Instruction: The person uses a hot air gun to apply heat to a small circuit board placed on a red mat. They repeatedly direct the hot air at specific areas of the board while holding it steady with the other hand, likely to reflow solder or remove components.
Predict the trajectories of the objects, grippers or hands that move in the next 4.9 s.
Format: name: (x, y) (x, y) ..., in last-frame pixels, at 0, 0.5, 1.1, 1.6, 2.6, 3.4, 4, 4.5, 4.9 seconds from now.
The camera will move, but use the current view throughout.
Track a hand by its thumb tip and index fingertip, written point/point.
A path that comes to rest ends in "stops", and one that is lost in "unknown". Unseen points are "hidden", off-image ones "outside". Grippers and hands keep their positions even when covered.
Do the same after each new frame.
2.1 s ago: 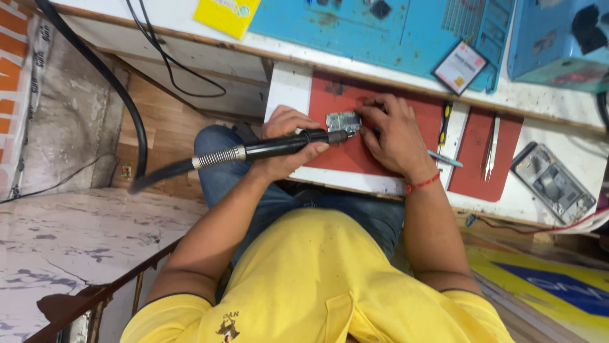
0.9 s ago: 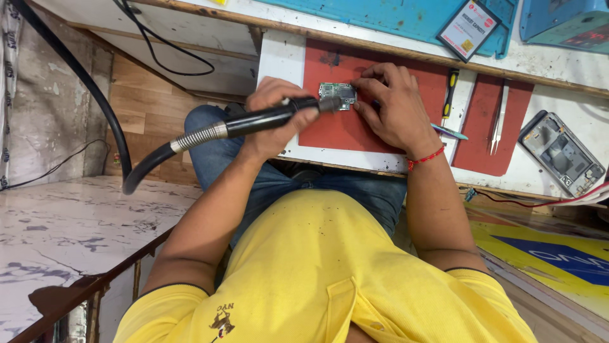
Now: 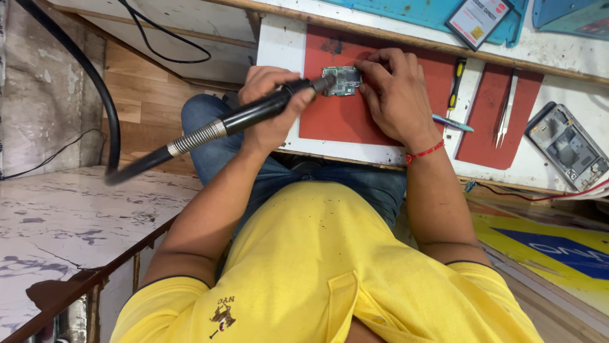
small green circuit board: (342, 80) (338, 89) (339, 90) (340, 90) (349, 78) (338, 93) (339, 91) (351, 82) (350, 82)
left hand: (312, 96)/(297, 83) (321, 107)/(308, 91) (318, 98)/(302, 82) (317, 97)/(301, 81) (317, 100)/(306, 87) (316, 103)/(302, 87) (321, 109)/(306, 91) stops
right hand: (364, 88)/(359, 65) (359, 99)/(352, 76) (359, 96)/(357, 73) (359, 96)/(358, 73) (367, 85)/(367, 61) (358, 103)/(360, 82) (359, 100)/(359, 78) (371, 89)/(371, 65) (370, 89)/(370, 65)

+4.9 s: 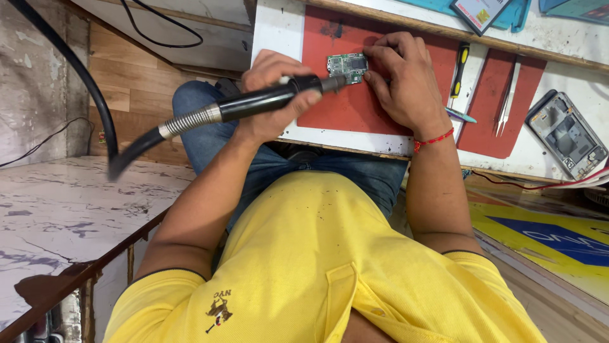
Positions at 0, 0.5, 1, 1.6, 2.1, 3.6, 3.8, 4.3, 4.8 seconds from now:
black hot air gun with hose: (254, 103) (240, 99) (241, 99) (244, 98) (251, 102) (247, 100) (245, 97) (250, 99) (250, 101)
left hand: (318, 93)/(304, 76) (301, 72)/(286, 65) (300, 72)/(288, 67) (306, 76)/(293, 69) (314, 94)/(302, 77) (310, 86)/(296, 70) (309, 84)/(296, 73) (311, 84)/(296, 72) (313, 89)/(302, 76)
right hand: (368, 75)/(368, 50) (366, 75)/(367, 52) (366, 75)/(366, 50) (366, 74)/(367, 50) (366, 75)/(365, 52) (360, 82)/(372, 65) (352, 99)/(368, 85) (347, 100)/(359, 54) (372, 74)/(366, 51)

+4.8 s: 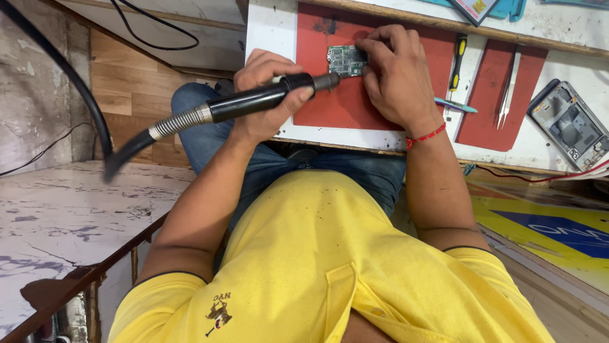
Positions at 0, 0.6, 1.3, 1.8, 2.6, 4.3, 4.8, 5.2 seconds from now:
left hand: (309, 87)/(298, 75) (315, 91)/(301, 74) (321, 100)/(304, 78) (322, 103)/(307, 79) (323, 101)/(307, 77) (321, 98)/(305, 71) stops

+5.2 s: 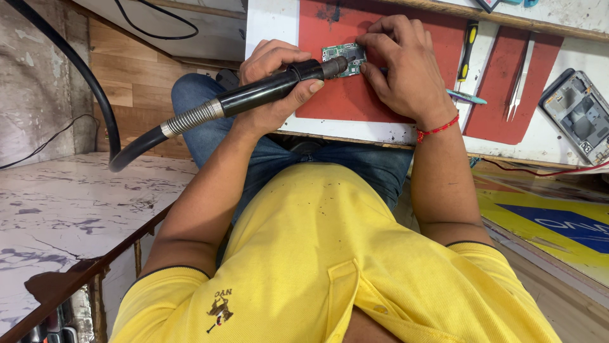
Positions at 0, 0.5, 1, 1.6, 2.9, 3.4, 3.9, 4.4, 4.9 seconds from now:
small green circuit board: (344, 59) (344, 60) (344, 59) (344, 62) (344, 60) (345, 60) (344, 60) (343, 63) (339, 71)
right hand: (365, 67)/(364, 45) (365, 67)/(364, 45) (365, 69)/(363, 44) (364, 68)/(361, 43) (364, 68)/(364, 45) (365, 68)/(365, 45) (365, 69)/(364, 46) (363, 75)/(363, 50) (363, 82)/(359, 58)

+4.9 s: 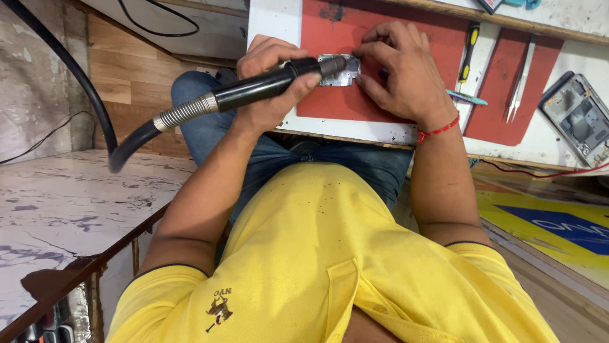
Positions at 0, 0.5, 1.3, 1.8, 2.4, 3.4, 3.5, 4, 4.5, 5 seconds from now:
left hand: (320, 80)/(303, 59) (313, 78)/(300, 67) (318, 77)/(305, 62) (320, 83)/(308, 66) (319, 79)/(304, 62) (321, 80)/(306, 63) (323, 84)/(308, 66) (325, 92)/(311, 69) (323, 85)/(308, 64) (322, 86)/(308, 63)
right hand: (363, 81)/(360, 57) (354, 89)/(358, 49) (368, 83)/(360, 50) (367, 83)/(360, 50) (364, 81)/(359, 48) (370, 79)/(360, 49) (371, 77)/(362, 49) (371, 74)/(364, 48) (366, 76)/(362, 50) (366, 77)/(363, 52)

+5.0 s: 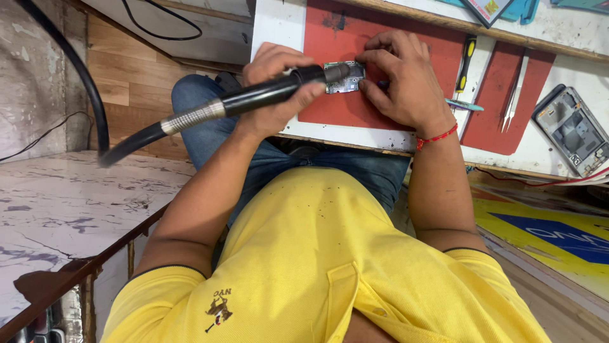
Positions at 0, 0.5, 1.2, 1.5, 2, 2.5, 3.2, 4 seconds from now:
black hot air gun with hose: (258, 96) (247, 89) (246, 91) (253, 93) (258, 95) (255, 94) stops
small green circuit board: (344, 76) (359, 62) (357, 70) (357, 70) (357, 70) (356, 65) (349, 63) (341, 73)
left hand: (323, 92)/(310, 70) (316, 85)/(307, 71) (314, 77)/(300, 62) (319, 77)/(303, 59) (322, 90)/(310, 73) stops
right hand: (365, 85)/(364, 60) (365, 85)/(366, 49) (363, 88)/(363, 58) (363, 88)/(362, 57) (364, 89)/(363, 57) (364, 86)/(364, 54) (367, 76)/(370, 46) (362, 81)/(363, 59)

